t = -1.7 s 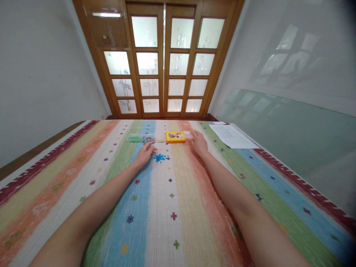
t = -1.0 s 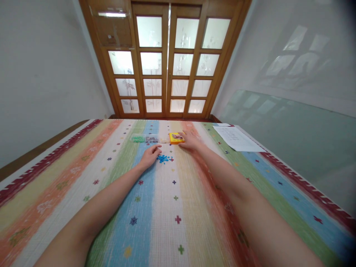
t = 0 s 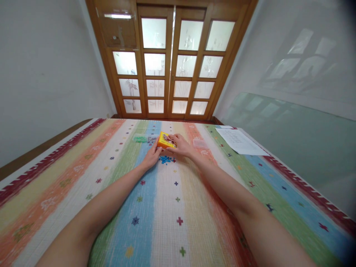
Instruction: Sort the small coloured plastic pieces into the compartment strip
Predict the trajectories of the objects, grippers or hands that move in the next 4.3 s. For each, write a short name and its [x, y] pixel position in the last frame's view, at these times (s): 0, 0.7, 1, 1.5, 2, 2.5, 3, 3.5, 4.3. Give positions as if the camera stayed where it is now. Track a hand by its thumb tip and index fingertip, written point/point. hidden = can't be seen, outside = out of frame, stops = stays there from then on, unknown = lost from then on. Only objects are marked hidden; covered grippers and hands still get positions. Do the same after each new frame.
yellow plastic case with picture lid: [166, 141] [164, 141] [162, 141] [167, 138] [167, 143] [164, 140] [165, 139] [166, 142] [181, 142]
left hand: [162, 148]/[161, 138] [156, 145]/[154, 138] [151, 141]/[150, 136] [156, 142]/[154, 136] [164, 151]/[166, 141] [160, 147]/[159, 141] [159, 143]/[158, 140] [164, 154]/[169, 144] [155, 149]/[158, 147]
right hand: [167, 149]/[167, 137] [171, 148]/[169, 136] [171, 154]/[166, 139] [173, 152]/[170, 133] [169, 155]/[167, 137] [169, 153]/[170, 134] [174, 151]/[173, 136] [170, 153]/[167, 137] [186, 147]/[183, 141]

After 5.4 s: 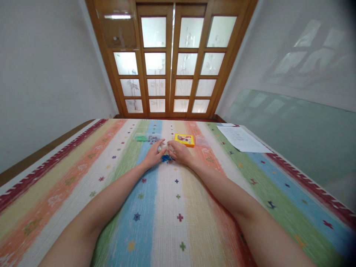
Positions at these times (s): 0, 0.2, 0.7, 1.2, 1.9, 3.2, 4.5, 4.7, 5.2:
clear box of dark pieces: [154, 139] [154, 139] [154, 139] [154, 139] [154, 139] [150, 140] [163, 146] [163, 145] [165, 144]
left hand: [166, 150]/[166, 141] [166, 149]/[167, 141] [162, 153]/[166, 139] [159, 153]/[169, 141] [164, 149]/[163, 143] [147, 144]/[148, 140] [156, 148]/[158, 137] [154, 149]/[160, 137] [160, 148]/[163, 137]
right hand: [169, 151]/[166, 147] [169, 151]/[166, 147] [175, 147]/[170, 143] [175, 150]/[171, 146] [168, 151]/[164, 145] [154, 143]/[155, 135] [171, 145]/[168, 143] [171, 146]/[168, 143] [172, 146]/[169, 140]

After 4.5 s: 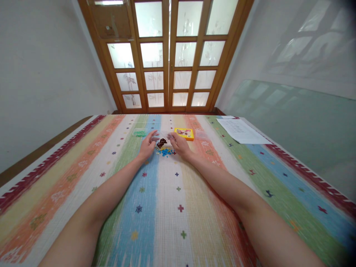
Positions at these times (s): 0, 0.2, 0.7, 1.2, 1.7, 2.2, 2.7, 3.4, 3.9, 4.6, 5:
clear box of dark pieces: [162, 140] [162, 139] [164, 138] [159, 136] [157, 137] [154, 136] [151, 133] hidden hidden hidden hidden
clear box of green pieces: [140, 133] [140, 133] [140, 133] [140, 133] [140, 133] [140, 133] [140, 133] [140, 134] [147, 132] [158, 138] [158, 138]
left hand: [155, 142]/[157, 131] [154, 143]/[159, 132] [159, 142]/[162, 131] [158, 135]/[155, 127] [161, 138]/[155, 130] [151, 134]/[150, 130] [135, 137]/[134, 134] [136, 138]/[134, 131] [143, 132]/[140, 125] [162, 141]/[158, 132] [161, 141]/[158, 132]
right hand: [170, 138]/[168, 136] [170, 140]/[167, 137] [171, 140]/[168, 134] [165, 146]/[160, 138] [166, 146]/[159, 140] [163, 140]/[157, 134] [157, 135]/[154, 133] [143, 137]/[143, 129] [150, 135]/[150, 127] [165, 143]/[163, 140] [165, 144]/[164, 143]

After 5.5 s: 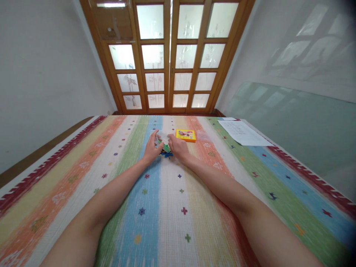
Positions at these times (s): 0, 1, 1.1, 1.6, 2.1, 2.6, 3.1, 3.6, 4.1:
left hand: [163, 143]/[160, 131] [160, 143]/[159, 130] [161, 143]/[160, 131] [160, 142]/[161, 134] [163, 143]/[160, 130] [162, 140]/[155, 127] [162, 143]/[157, 129] [155, 134]/[156, 130] [163, 139]/[157, 131]
right hand: [171, 140]/[169, 137] [180, 137]/[177, 135] [180, 137]/[177, 135] [179, 139]/[175, 137] [177, 139]/[173, 136] [169, 145]/[166, 135] [172, 141]/[169, 133] [167, 149]/[165, 135] [169, 147]/[165, 137]

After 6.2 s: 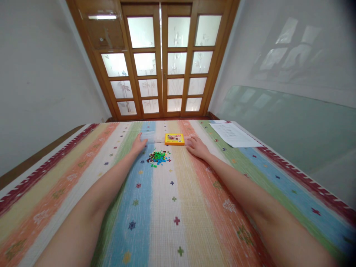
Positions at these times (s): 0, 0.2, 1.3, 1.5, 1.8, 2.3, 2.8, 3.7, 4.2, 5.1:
yellow plastic case with picture lid: [175, 139] [169, 138] [148, 138] stops
small clear box of yellow pieces: [159, 138] [154, 139] [134, 138] stops
clear box of green pieces: hidden [143, 137] [121, 138] stops
small empty clear box: [189, 139] [183, 139] [164, 139] stops
right hand: [188, 147]/[188, 140] [183, 147]/[182, 140] [171, 140]/[168, 139] [174, 143]/[171, 143] [178, 144]/[175, 147] [178, 144]/[174, 147] [177, 144]/[174, 148] stops

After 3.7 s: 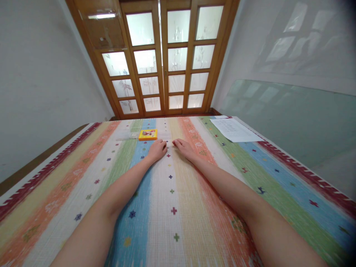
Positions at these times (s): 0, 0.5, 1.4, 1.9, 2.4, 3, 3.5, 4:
pile of small coloured plastic pieces: hidden [162, 148] [161, 147] hidden hidden hidden hidden [127, 146]
left hand: [166, 147]/[166, 148] [165, 147]/[164, 147] [166, 148]/[164, 148] [165, 146]/[163, 147] [162, 146]/[161, 147] [156, 146]/[156, 147] [141, 147]/[141, 149] [130, 147]/[130, 148]

